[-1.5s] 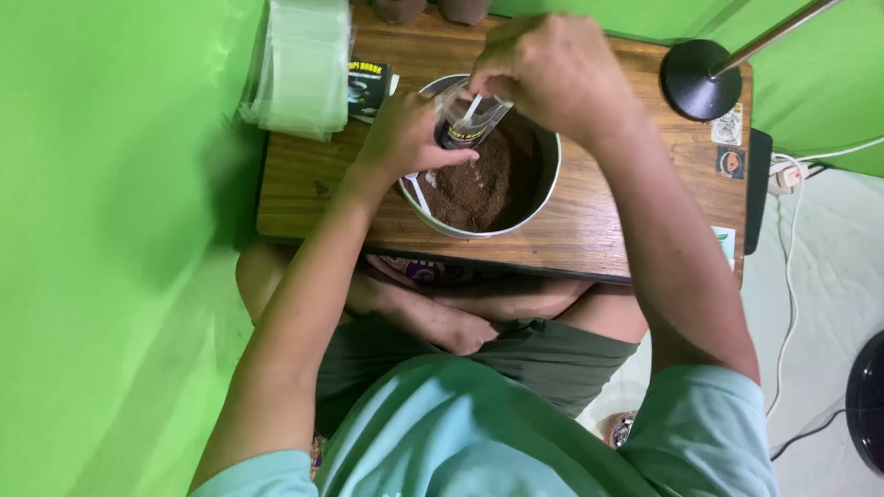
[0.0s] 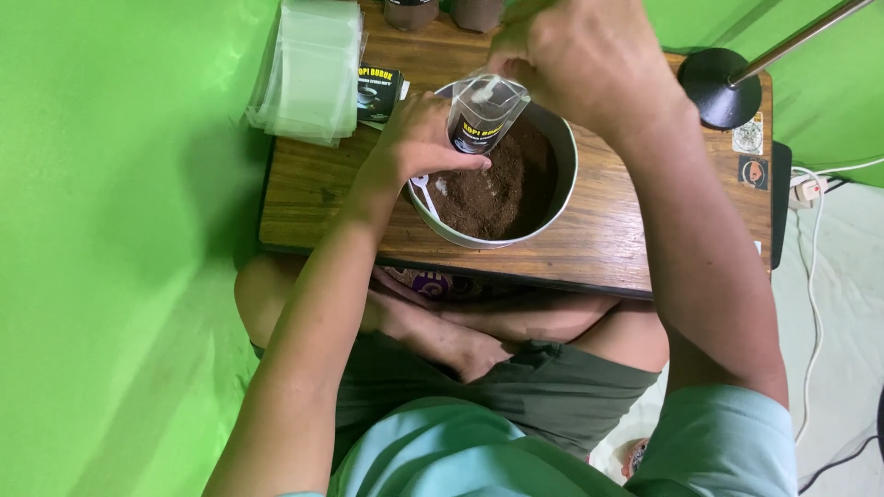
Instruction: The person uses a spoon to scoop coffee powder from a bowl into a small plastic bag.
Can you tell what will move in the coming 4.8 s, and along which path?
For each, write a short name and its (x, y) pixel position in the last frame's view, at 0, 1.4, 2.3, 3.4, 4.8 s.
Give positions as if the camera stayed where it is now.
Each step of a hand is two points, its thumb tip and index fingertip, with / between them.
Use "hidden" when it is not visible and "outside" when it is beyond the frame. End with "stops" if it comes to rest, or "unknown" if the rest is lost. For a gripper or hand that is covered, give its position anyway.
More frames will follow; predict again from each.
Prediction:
white plastic spoon: (490, 84) (499, 70) (486, 175) (601, 73) (571, 94)
left hand: (483, 162)/(483, 105) (489, 159)/(474, 100) (493, 156)/(469, 114) (488, 166)/(463, 113) (489, 176)/(487, 116)
right hand: (513, 57)/(506, 56) (526, 48)/(509, 37) (518, 161)/(497, 161) (657, 45)/(641, 63) (617, 87)/(608, 79)

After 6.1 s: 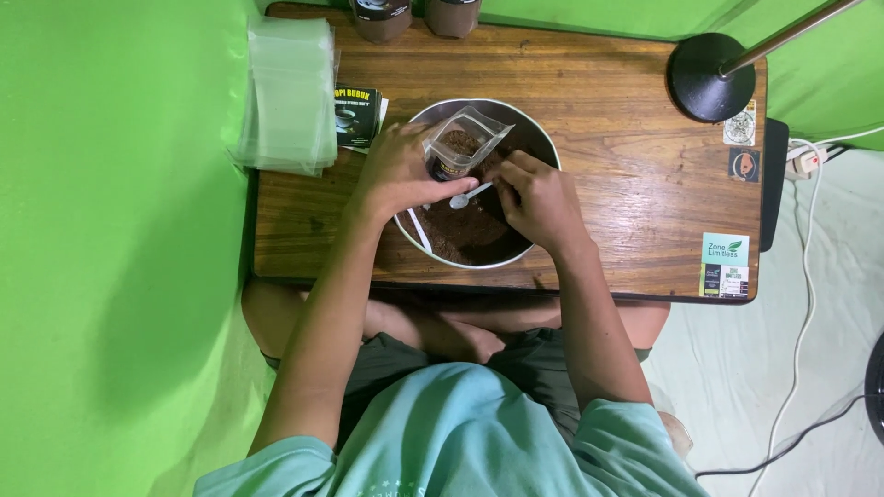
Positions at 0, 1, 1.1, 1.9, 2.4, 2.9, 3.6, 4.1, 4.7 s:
white plastic spoon: (474, 193) (509, 130) (502, 133) (472, 207) (535, 149) (517, 122) (475, 211) (538, 131) (523, 197)
right hand: (498, 184)/(499, 188) (565, 120)/(546, 117) (561, 120)/(532, 125) (499, 195)/(496, 198) (584, 139)/(566, 138) (567, 115)/(556, 117) (503, 202)/(493, 206) (586, 123)/(575, 123) (563, 182)/(540, 182)

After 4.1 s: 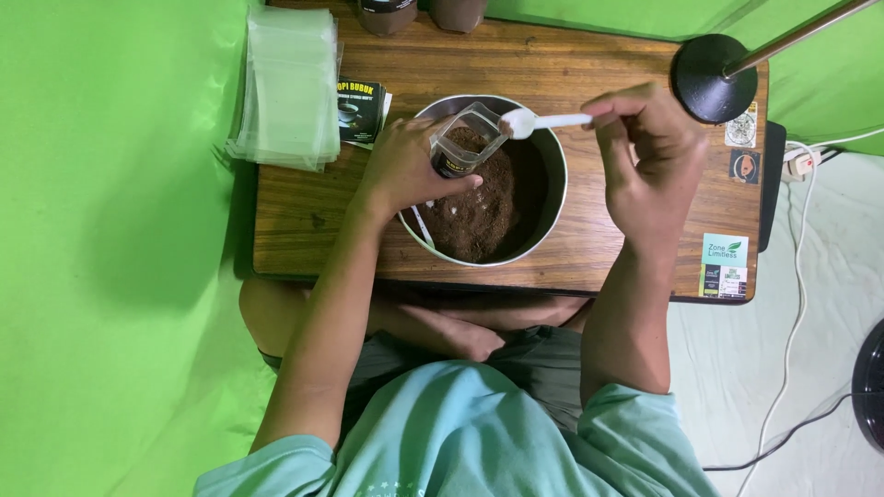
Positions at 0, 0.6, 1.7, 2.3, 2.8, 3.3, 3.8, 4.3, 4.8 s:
white plastic spoon: (550, 121) (531, 189) (554, 124) (563, 152) (483, 195) (532, 151) (560, 131) (485, 189) (504, 195)
left hand: (483, 186)/(464, 110) (479, 185)/(461, 131) (480, 185)/(461, 110) (485, 183)/(460, 126) (490, 177)/(459, 121) (482, 175)/(461, 123) (484, 183)/(463, 109) (490, 179)/(459, 121) (487, 179)/(454, 122)
right hand: (599, 114)/(589, 114) (572, 174)/(548, 174) (607, 113)/(591, 111) (620, 137)/(595, 135) (510, 184)/(508, 184) (583, 138)/(562, 134) (613, 121)/(601, 122) (518, 184)/(506, 186) (535, 182)/(522, 183)

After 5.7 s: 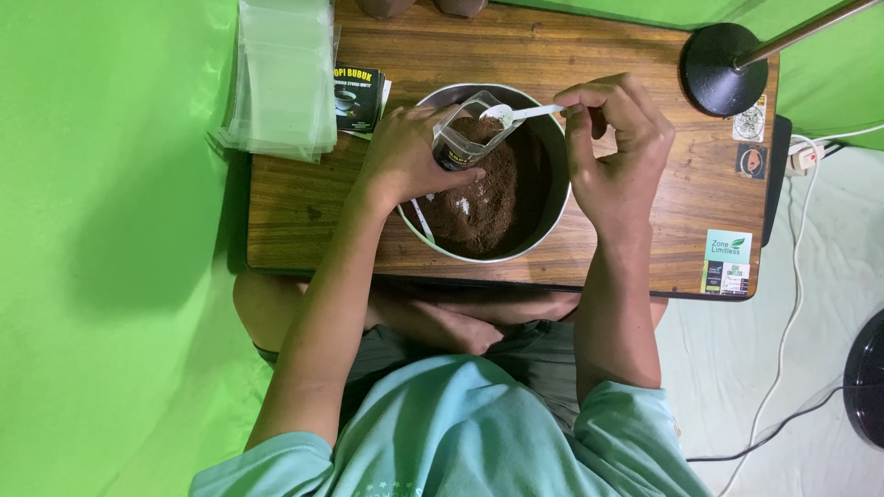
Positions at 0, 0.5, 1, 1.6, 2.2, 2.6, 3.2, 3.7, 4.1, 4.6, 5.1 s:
white plastic spoon: (526, 112) (530, 105) (510, 188) (516, 188) (549, 115) (490, 187) (508, 194) (525, 112) (509, 181) (498, 196) (537, 115)
right hand: (572, 109)/(560, 104) (579, 103)/(568, 100) (543, 175)/(530, 174) (549, 171)/(534, 173) (601, 109)/(590, 114) (526, 185)/(514, 184) (544, 183)/(532, 181) (584, 117)/(569, 109) (546, 177)/(532, 174) (532, 188)/(520, 187) (583, 120)/(574, 113)

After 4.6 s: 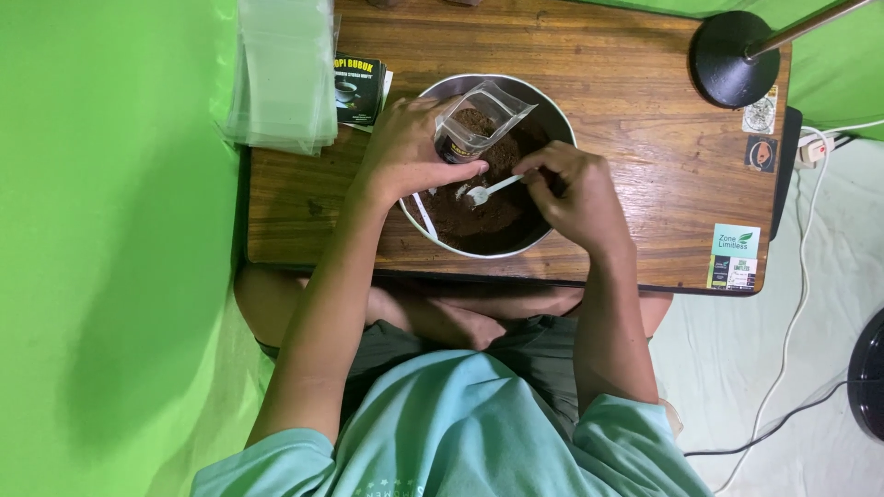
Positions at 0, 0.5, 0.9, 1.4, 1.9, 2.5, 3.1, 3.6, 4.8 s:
white plastic spoon: (497, 186) (538, 103) (571, 155) (500, 203) (502, 202) (561, 125) (545, 175) (500, 201) (520, 188)
right hand: (533, 178)/(520, 177) (587, 107)/(578, 100) (623, 144)/(607, 139) (530, 192)/(514, 184) (529, 189)/(516, 181) (611, 113)/(596, 107) (589, 161)/(572, 154) (532, 191)/(512, 182) (554, 179)/(541, 172)

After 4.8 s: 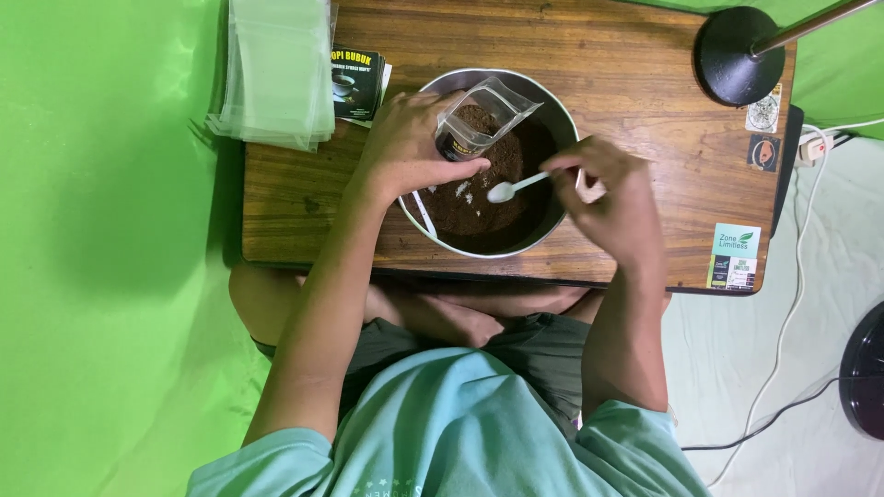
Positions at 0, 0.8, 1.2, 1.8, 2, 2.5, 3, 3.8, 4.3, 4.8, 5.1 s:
white plastic spoon: (522, 184) (537, 167) (533, 103) (502, 180) (485, 190) (524, 176) (511, 109) (491, 194) (549, 145) (534, 109) (531, 192)
right hand: (557, 176)/(544, 168) (573, 156)/(567, 148) (587, 106)/(565, 93) (539, 174)/(523, 164) (514, 178)/(503, 171) (566, 165)/(550, 158) (564, 100)/(548, 102) (523, 183)/(505, 175) (593, 129)/(586, 125) (595, 101)/(583, 102) (566, 177)/(545, 169)

